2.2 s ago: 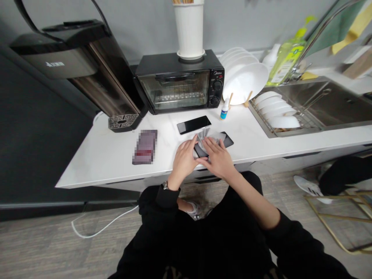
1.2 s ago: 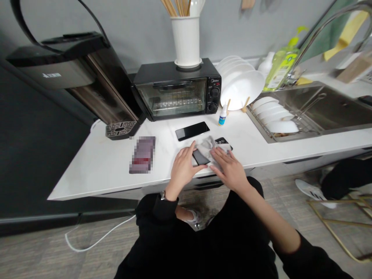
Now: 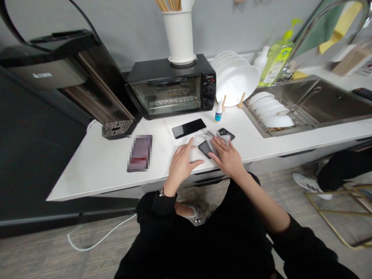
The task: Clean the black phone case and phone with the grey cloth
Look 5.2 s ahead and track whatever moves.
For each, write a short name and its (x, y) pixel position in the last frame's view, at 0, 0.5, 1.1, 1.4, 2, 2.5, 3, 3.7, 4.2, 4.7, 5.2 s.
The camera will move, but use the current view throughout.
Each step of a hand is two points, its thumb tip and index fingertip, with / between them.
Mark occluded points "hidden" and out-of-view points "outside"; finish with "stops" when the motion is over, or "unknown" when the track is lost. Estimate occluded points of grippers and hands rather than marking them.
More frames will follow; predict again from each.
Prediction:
grey cloth: (210, 141) (200, 148) (206, 143) (211, 139) (203, 150) (198, 156) (202, 148) (197, 154) (196, 152) (194, 157) (194, 160)
black phone case: (216, 141) (206, 146) (206, 148) (206, 147) (208, 147) stops
right hand: (207, 156)/(208, 141) (194, 168)/(194, 151) (196, 163)/(198, 145) (203, 157)/(204, 142) (198, 173)/(199, 153) (195, 177)/(191, 161) (200, 166)/(199, 149) (195, 180)/(193, 155) (194, 180)/(193, 159) (196, 178)/(192, 159) (194, 178)/(189, 160)

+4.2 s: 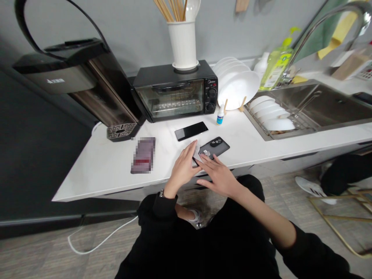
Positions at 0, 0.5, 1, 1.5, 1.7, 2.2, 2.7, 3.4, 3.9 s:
grey cloth: (199, 154) (197, 159) (196, 162) (197, 160) (211, 144) (226, 141) (219, 144) (197, 158) (209, 143)
right hand: (197, 182)/(195, 161) (199, 180)/(195, 161) (196, 180)/(192, 162) (196, 180)/(194, 158) (209, 159)/(209, 146) (213, 159)/(223, 141) (212, 159)/(218, 141) (194, 179)/(192, 160) (201, 161)/(203, 146)

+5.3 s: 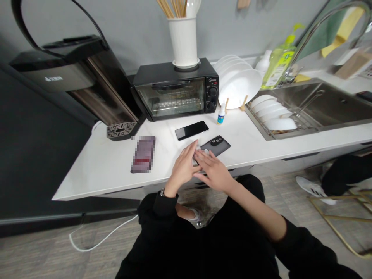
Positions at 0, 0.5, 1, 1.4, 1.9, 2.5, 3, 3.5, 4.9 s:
grey cloth: (199, 153) (212, 140) (221, 139) (209, 145) (210, 145) (214, 138) (217, 141) (215, 143) (210, 143)
right hand: (194, 175)/(193, 154) (212, 153)/(216, 137) (216, 154)/(220, 137) (205, 166)/(204, 148) (205, 163)/(205, 145) (213, 153)/(215, 139) (214, 156)/(217, 140) (212, 157)/(215, 140) (212, 156)/(214, 139)

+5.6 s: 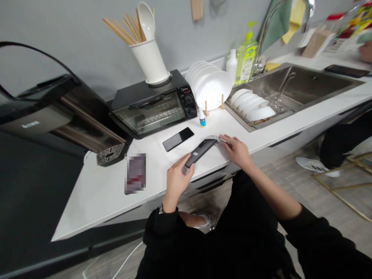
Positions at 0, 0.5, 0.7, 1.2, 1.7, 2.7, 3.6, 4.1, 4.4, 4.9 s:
grey cloth: (217, 139) (218, 144) (219, 142) (230, 137) (209, 148) (180, 164) (196, 152) (192, 155) (178, 166) (186, 156)
black phone case: (201, 151) (218, 140) (220, 136) stops
dark grey phone with white label: (178, 139) (179, 139) (178, 139) (178, 149) (189, 158) (192, 158) stops
left hand: (193, 163)/(191, 153) (197, 143)/(191, 133) (179, 146)/(173, 135) (171, 153)/(170, 148) (187, 169)/(179, 154) (183, 171)/(176, 154) (189, 173)/(175, 154) stops
right hand: (224, 142)/(219, 136) (224, 150)/(217, 146) (223, 146)/(217, 142) (240, 135)/(234, 138) (210, 146)/(207, 143) (178, 183)/(176, 167) (196, 167)/(193, 151) (195, 170)/(190, 157) (178, 183)/(175, 166) (184, 172)/(182, 157)

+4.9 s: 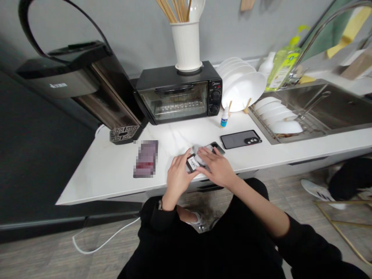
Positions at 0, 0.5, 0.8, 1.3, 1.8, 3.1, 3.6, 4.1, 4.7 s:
grey cloth: (201, 153) (213, 145) (193, 166) (192, 161) (195, 158) (196, 165) (195, 163) (198, 158) (196, 160)
right hand: (196, 169)/(196, 153) (209, 162)/(212, 144) (192, 189)/(188, 167) (187, 186)/(186, 162) (189, 175)/(191, 155) (194, 185)/(190, 166) (189, 182)/(189, 162) (195, 174)/(196, 156) (193, 175)/(193, 155)

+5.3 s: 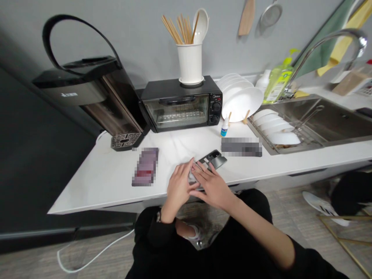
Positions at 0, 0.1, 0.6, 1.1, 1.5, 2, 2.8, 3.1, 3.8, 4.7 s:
grey cloth: (195, 170) (196, 171) (194, 175) (195, 172) (211, 156) (218, 154) (194, 171) (204, 166) (217, 158) (195, 170)
right hand: (189, 193)/(188, 170) (197, 192)/(195, 170) (192, 197)/(189, 176) (189, 194)/(190, 171) (206, 169)/(209, 153) (215, 167)/(217, 152) (190, 190)/(193, 168) (206, 183)/(205, 164) (215, 172)/(216, 155) (191, 192)/(191, 169)

